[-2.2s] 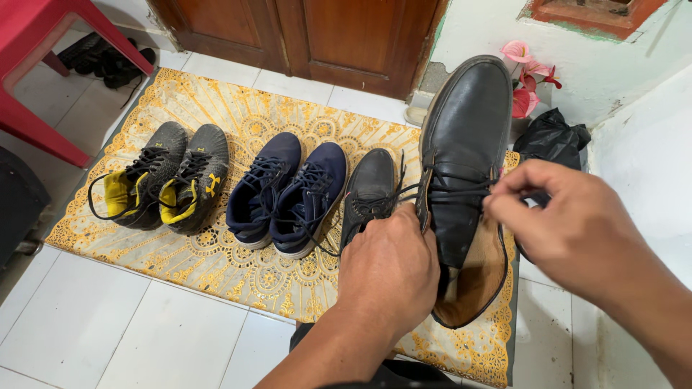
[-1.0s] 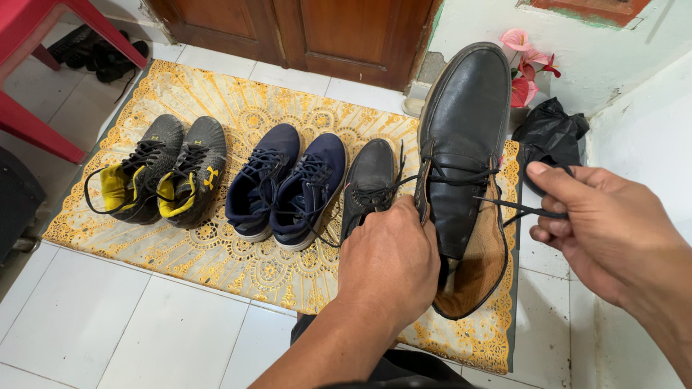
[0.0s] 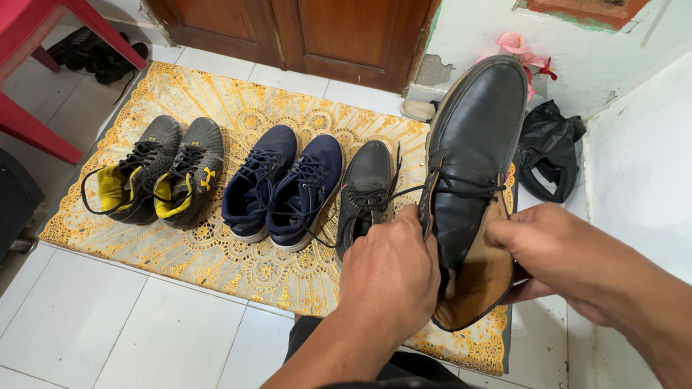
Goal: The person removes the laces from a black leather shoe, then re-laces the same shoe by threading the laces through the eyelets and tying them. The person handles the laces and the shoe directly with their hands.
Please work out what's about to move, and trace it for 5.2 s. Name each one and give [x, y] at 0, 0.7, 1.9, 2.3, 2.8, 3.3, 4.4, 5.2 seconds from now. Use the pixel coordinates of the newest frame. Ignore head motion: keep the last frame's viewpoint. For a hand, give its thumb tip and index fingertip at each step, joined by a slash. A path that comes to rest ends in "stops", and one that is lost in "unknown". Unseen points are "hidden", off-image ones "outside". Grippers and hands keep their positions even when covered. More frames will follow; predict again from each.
black leather shoe: [471, 189] [462, 171] [466, 175] [465, 190] [467, 184] [478, 170] [471, 180] [475, 186]
black shoelace: [465, 187] [456, 180] [477, 193] [475, 194] [463, 190] [450, 176] [492, 179] [488, 190]
left hand: [427, 233]/[413, 240] [428, 209]/[405, 218] [457, 215]/[457, 206] [460, 201]/[454, 201] [427, 241]/[402, 248] [445, 232]/[427, 246] [429, 229]/[415, 241] [440, 225]/[411, 238]
right hand: [487, 233]/[476, 254] [486, 228]/[466, 229] [494, 243]/[487, 254] [490, 246]/[475, 256] [495, 240]/[471, 240] [464, 211]/[474, 176] [538, 178]/[518, 184] [498, 234]/[496, 227]

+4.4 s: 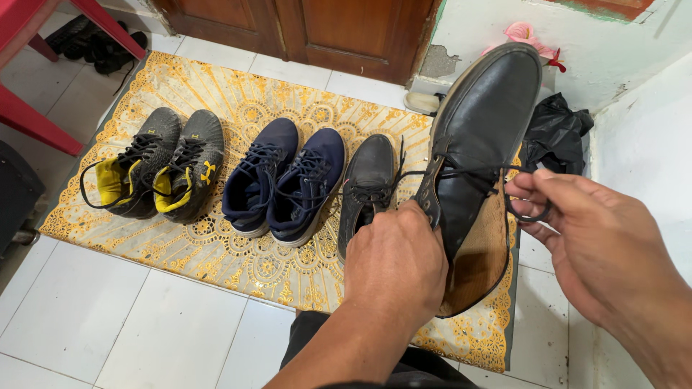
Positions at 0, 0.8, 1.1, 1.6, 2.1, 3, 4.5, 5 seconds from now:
black shoelace: [497, 175] [493, 186] [495, 190] [465, 184] [486, 186] [487, 185] [478, 189] [542, 200]
left hand: [431, 226]/[417, 237] [443, 222]/[413, 235] [444, 205]/[429, 235] [437, 204]/[425, 237] [434, 200]/[423, 233] [437, 203]/[424, 234] stops
right hand: [545, 174]/[524, 181] [502, 231]/[500, 224] [510, 234]/[528, 203] [486, 193]/[491, 183] [543, 181]/[529, 176] [474, 196]/[485, 194] [476, 202]/[500, 201] [563, 144]/[562, 168]

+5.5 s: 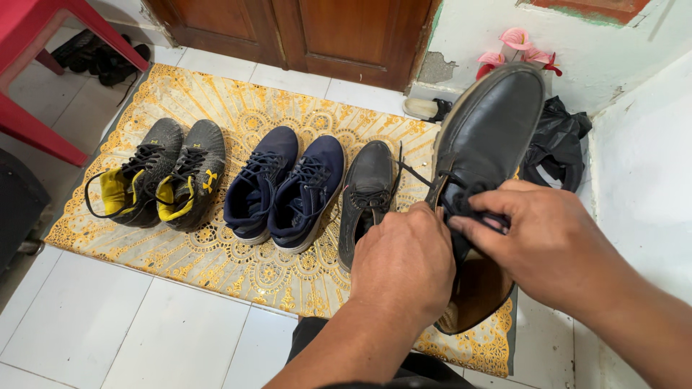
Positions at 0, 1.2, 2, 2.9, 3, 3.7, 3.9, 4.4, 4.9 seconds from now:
black leather shoe: [480, 184] [469, 187] [469, 184] [474, 178] [473, 179] [463, 194] [463, 194] [458, 208] [461, 217]
black shoelace: [467, 203] [521, 199] [490, 194] [467, 182] [468, 183] [475, 195] [475, 194] [471, 210] [449, 197]
left hand: [441, 219]/[427, 241] [431, 211]/[418, 238] [430, 209]/[419, 239] [432, 210]/[421, 240] [427, 208]/[416, 239] [472, 231]/[471, 226] [473, 232]/[471, 227] [456, 224]/[449, 201] [424, 188]/[422, 187]
right hand: [456, 225]/[472, 209] [559, 174]/[546, 188] [511, 218]/[495, 230] [495, 210]/[478, 232] [495, 213]/[483, 225] [491, 234]/[483, 254] [490, 240]/[480, 257] [488, 243]/[479, 263] [494, 239]/[498, 267]

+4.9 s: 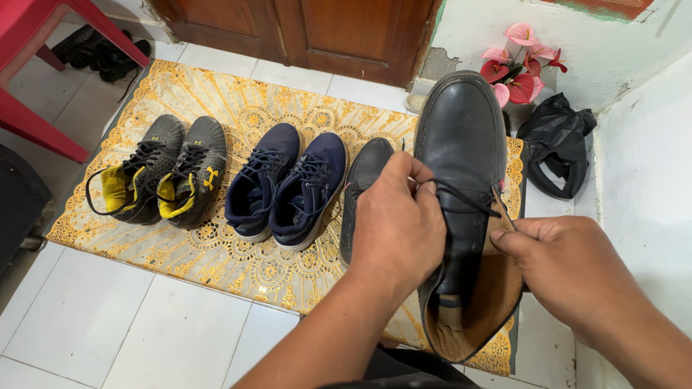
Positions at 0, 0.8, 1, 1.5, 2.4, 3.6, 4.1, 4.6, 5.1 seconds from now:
black leather shoe: [465, 214] [467, 212] [470, 206] [471, 207] [476, 205] [472, 209] [467, 220] stops
black shoelace: [454, 194] [454, 201] [479, 206] [453, 187] [487, 210] [483, 211] [473, 213] [459, 203] [466, 202]
left hand: [428, 185]/[427, 184] [440, 195]/[437, 183] [476, 226]/[463, 194] [418, 174]/[418, 176] [470, 212]/[465, 187] [458, 215]/[459, 210] [446, 215]/[448, 181] [432, 198]/[429, 187] [441, 196]/[437, 194]
right hand: [498, 237]/[502, 264] [503, 234]/[496, 252] [507, 232]/[504, 251] [508, 230]/[498, 241] [506, 232]/[499, 249] [502, 237]/[499, 263] [499, 239]/[495, 261] [499, 240]/[497, 264] [497, 240]/[491, 255]

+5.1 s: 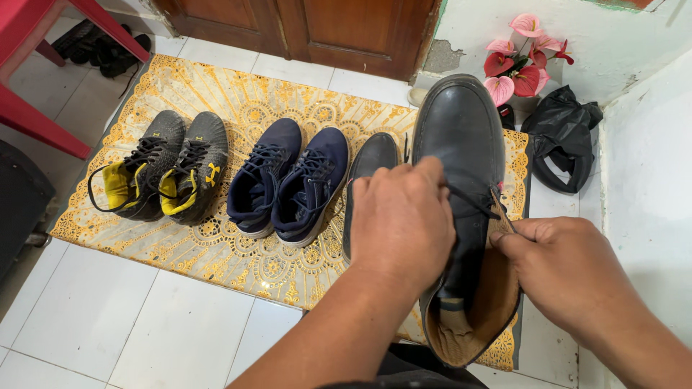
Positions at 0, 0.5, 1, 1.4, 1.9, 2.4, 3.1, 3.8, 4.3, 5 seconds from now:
black leather shoe: [465, 218] [467, 213] [473, 206] [469, 209] [472, 203] [477, 197] [466, 211] [466, 226] [476, 236] [476, 222]
black shoelace: [467, 200] [476, 204] [480, 201] [475, 197] [449, 195] [477, 195] [467, 192] [470, 202] [481, 211] [412, 214]
left hand: [442, 195]/[438, 192] [455, 198]/[448, 196] [468, 208]/[459, 184] [448, 198]/[446, 190] [414, 180]/[409, 170] [463, 205]/[437, 182] [447, 194]/[437, 179] [450, 203]/[447, 206] [467, 213]/[462, 202] [395, 186]/[388, 200]
right hand: [500, 238]/[493, 254] [501, 234]/[492, 252] [503, 229]/[491, 241] [501, 228]/[496, 252] [508, 227]/[505, 240] [511, 221]/[506, 231] [504, 231]/[501, 254] [506, 239]/[509, 254] [512, 242]/[515, 269] [517, 240]/[521, 257]

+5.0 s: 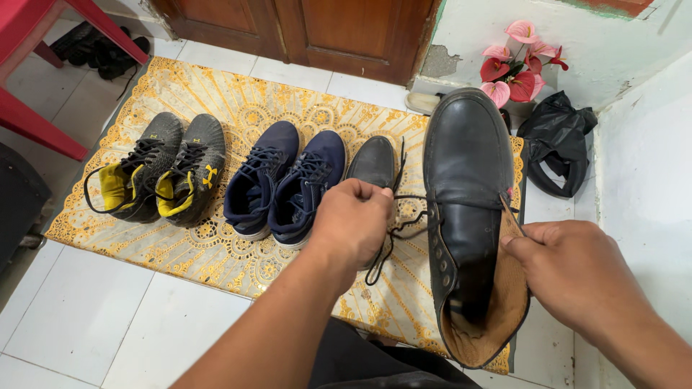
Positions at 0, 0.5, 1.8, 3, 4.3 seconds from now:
black shoelace: [409, 216] [464, 202] [423, 190] [443, 196] [476, 210]
left hand: [392, 188]/[384, 202] [444, 211]/[447, 203] [402, 191]/[386, 191] [416, 188]/[405, 161] [455, 219]/[455, 211]
right hand: [512, 243]/[516, 259] [496, 238]/[495, 248] [500, 241]/[503, 254] [499, 241]/[504, 217] [503, 246]/[494, 222]

